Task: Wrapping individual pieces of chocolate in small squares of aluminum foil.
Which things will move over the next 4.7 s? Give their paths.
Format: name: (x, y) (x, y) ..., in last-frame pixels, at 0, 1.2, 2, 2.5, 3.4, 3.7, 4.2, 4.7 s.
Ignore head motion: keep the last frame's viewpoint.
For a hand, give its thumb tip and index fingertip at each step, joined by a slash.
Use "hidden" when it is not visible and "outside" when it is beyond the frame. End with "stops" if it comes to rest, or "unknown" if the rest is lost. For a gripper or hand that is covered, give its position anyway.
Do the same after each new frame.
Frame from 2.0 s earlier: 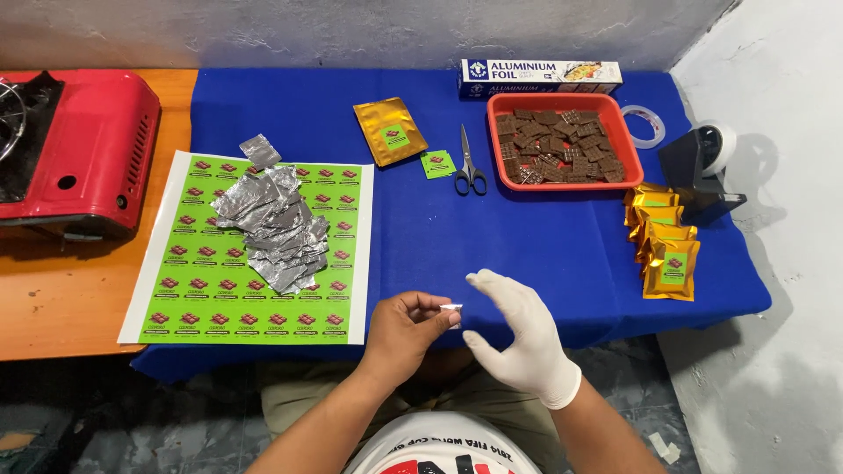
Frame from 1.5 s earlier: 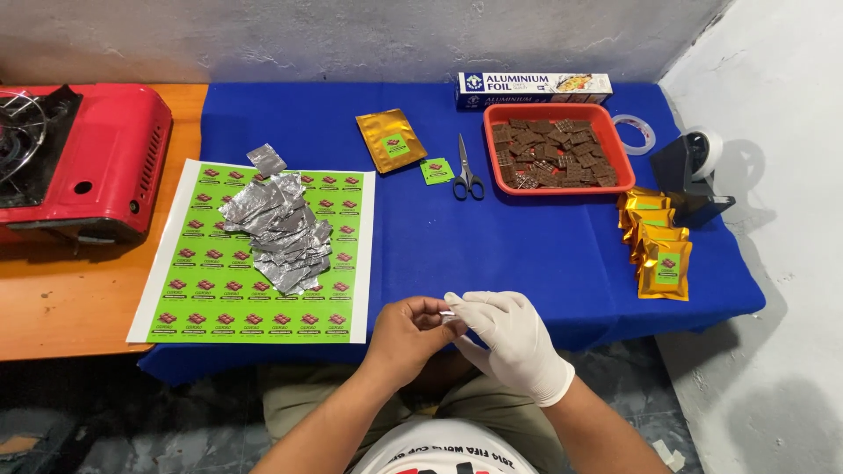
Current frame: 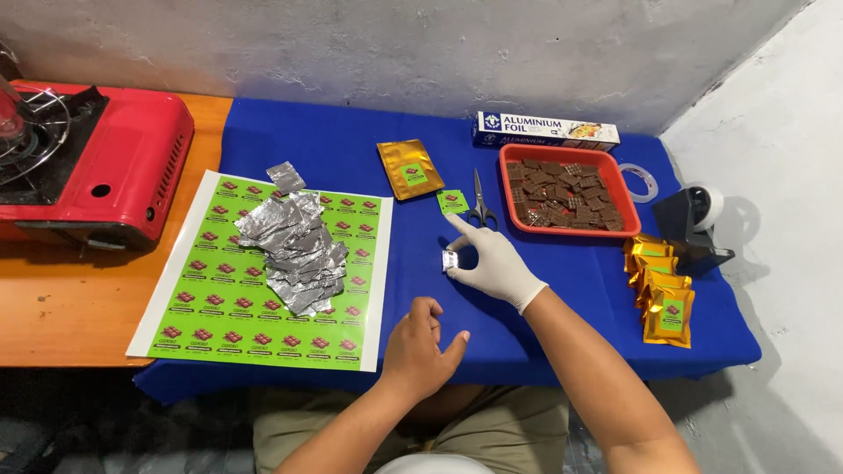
brown chocolate piece: hidden hidden hidden hidden (578, 220) (574, 264) stops
left hand: (461, 335)/(438, 314) (458, 338)/(437, 310) (454, 343)/(435, 314) (452, 343)/(433, 313) (442, 339)/(435, 318) (323, 313)/(316, 289) (296, 309)/(297, 298) (281, 302)/(282, 292)
right hand: (455, 272)/(446, 214) (451, 258)/(452, 212) (573, 196)/(566, 185) (555, 225)/(562, 222) (586, 227)/(581, 217) (581, 266)/(578, 254) (577, 274)/(576, 257) (578, 275)/(576, 258)

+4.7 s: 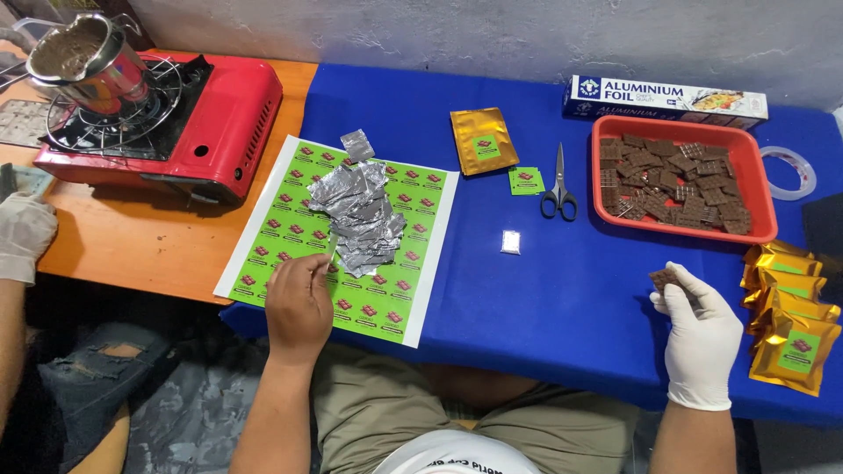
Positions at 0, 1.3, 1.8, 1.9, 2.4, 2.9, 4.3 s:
brown chocolate piece: (663, 279) (650, 275) (650, 276) (649, 277) (649, 277) (648, 277) (525, 303)
small aluminum foil square: (331, 263) (516, 296) (516, 308) (516, 318) (517, 300) (527, 302) (527, 305)
left hand: (324, 269)/(325, 259) (500, 285)/(503, 255) (519, 357)/(515, 303) (514, 378)/(518, 312) (502, 294)/(489, 328) (526, 327)/(530, 318) (518, 315)/(513, 287)
right hand: (670, 289)/(672, 267) (654, 284)/(657, 263) (656, 286)/(658, 264) (655, 286)/(657, 264) (655, 286)/(658, 265) (653, 286)/(658, 266) (541, 300)/(533, 282)

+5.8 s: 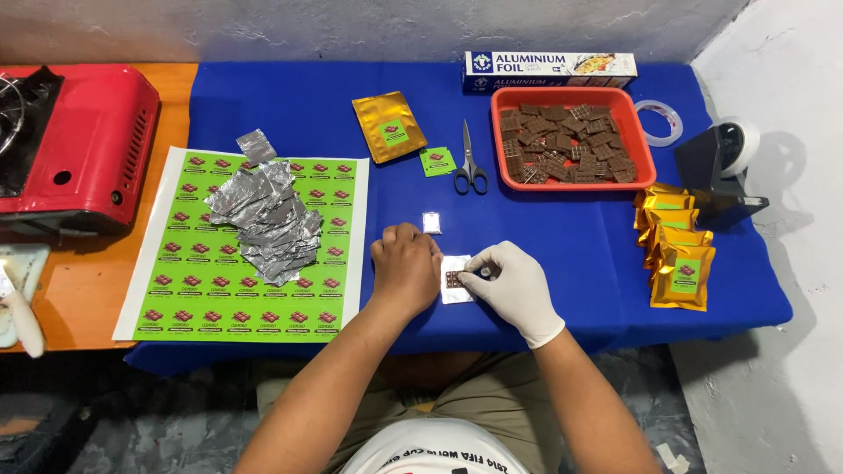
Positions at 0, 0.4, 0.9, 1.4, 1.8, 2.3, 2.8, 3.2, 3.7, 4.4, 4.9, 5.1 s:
left hand: (435, 258)/(431, 259) (436, 257)/(429, 253) (441, 263)/(435, 268) (451, 292)/(456, 243) (453, 289)/(461, 246) (453, 286)/(464, 257) (453, 285)/(457, 251) (454, 285)/(457, 250) (454, 297)/(443, 291) (456, 291)/(451, 265) (459, 287)/(455, 275) (455, 281)/(454, 276)
right hand: (463, 280)/(471, 270) (465, 280)/(475, 271) (466, 280)/(476, 273) (468, 279)/(481, 276) (469, 281)/(483, 278) (484, 285)/(467, 263) (482, 286)/(473, 288) (482, 285)/(473, 286) (491, 283)/(473, 282) (484, 284)/(465, 275) stops

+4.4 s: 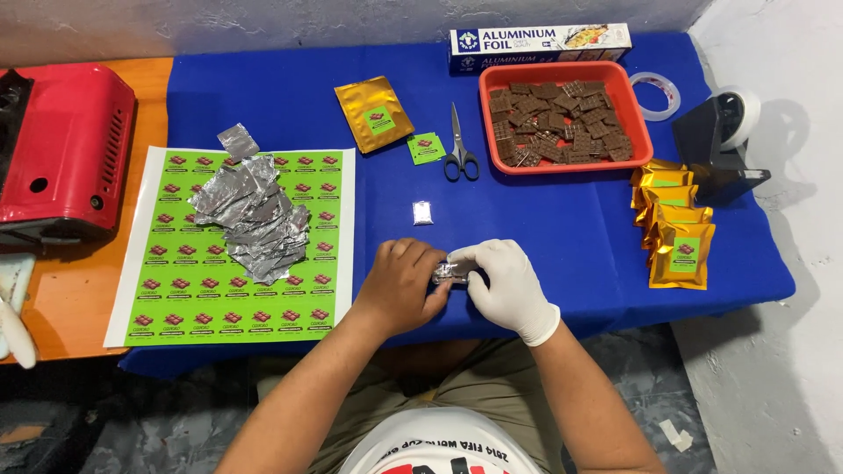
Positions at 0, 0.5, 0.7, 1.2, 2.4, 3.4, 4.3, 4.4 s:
left hand: (448, 282)/(442, 257) (452, 279)/(448, 266) (447, 272)/(446, 267) (444, 270)/(445, 270) (447, 270)/(445, 267) (435, 256)/(440, 258) (449, 269)/(450, 265) (457, 276)/(455, 271)
right hand: (476, 275)/(456, 266) (477, 276)/(459, 267) (474, 276)/(458, 264) (449, 272)/(455, 241) (455, 280)/(453, 254) (456, 286)/(472, 264) stops

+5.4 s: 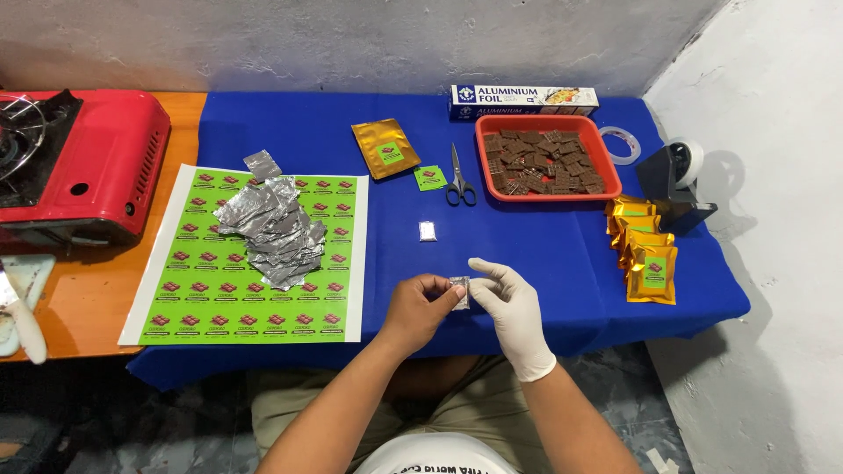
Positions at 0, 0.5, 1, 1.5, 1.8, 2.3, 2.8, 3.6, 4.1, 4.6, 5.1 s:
right hand: (469, 289)/(472, 262) (461, 287)/(468, 251) (458, 285)/(463, 254) (474, 285)/(464, 269) (469, 287)/(461, 266) (464, 291)/(462, 262) (475, 272)/(468, 252) (466, 294)/(460, 258) (469, 279)/(468, 250) (464, 297)/(467, 261) (462, 294)/(467, 257)

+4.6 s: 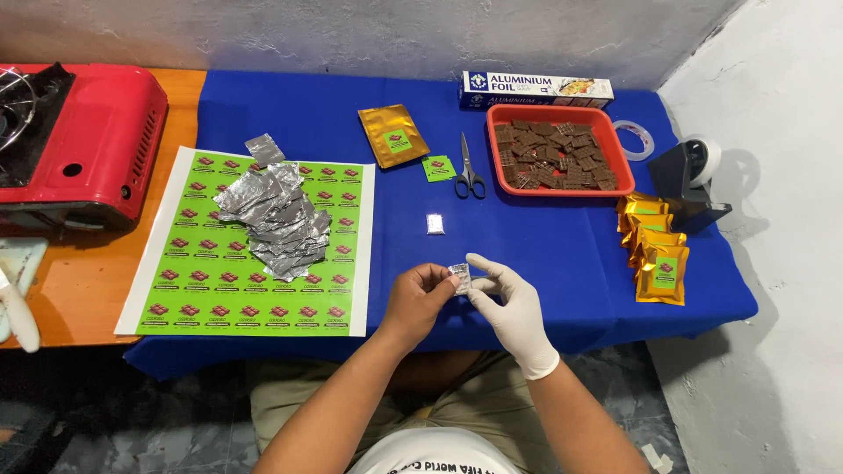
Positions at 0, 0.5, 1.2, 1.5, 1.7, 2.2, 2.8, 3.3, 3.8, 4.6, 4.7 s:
small aluminum foil square: (460, 279) (470, 287) (469, 290) (469, 292) (471, 296) (472, 297) (472, 296) (473, 298) (467, 293) stops
left hand: (458, 282)/(455, 287) (464, 294)/(463, 293) (470, 303)/(468, 298) (470, 299)/(469, 300) (470, 305)/(469, 304) (469, 304)/(470, 305) (471, 300)/(469, 301) stops
right hand: (469, 294)/(472, 257) (467, 292)/(473, 253) (470, 285)/(477, 249) (466, 287)/(476, 247) (463, 290)/(471, 252) (465, 286)/(470, 253) (469, 284)/(474, 251) (465, 282)/(466, 252) (470, 288)/(462, 272) (471, 283)/(470, 255) (472, 283)/(471, 254)

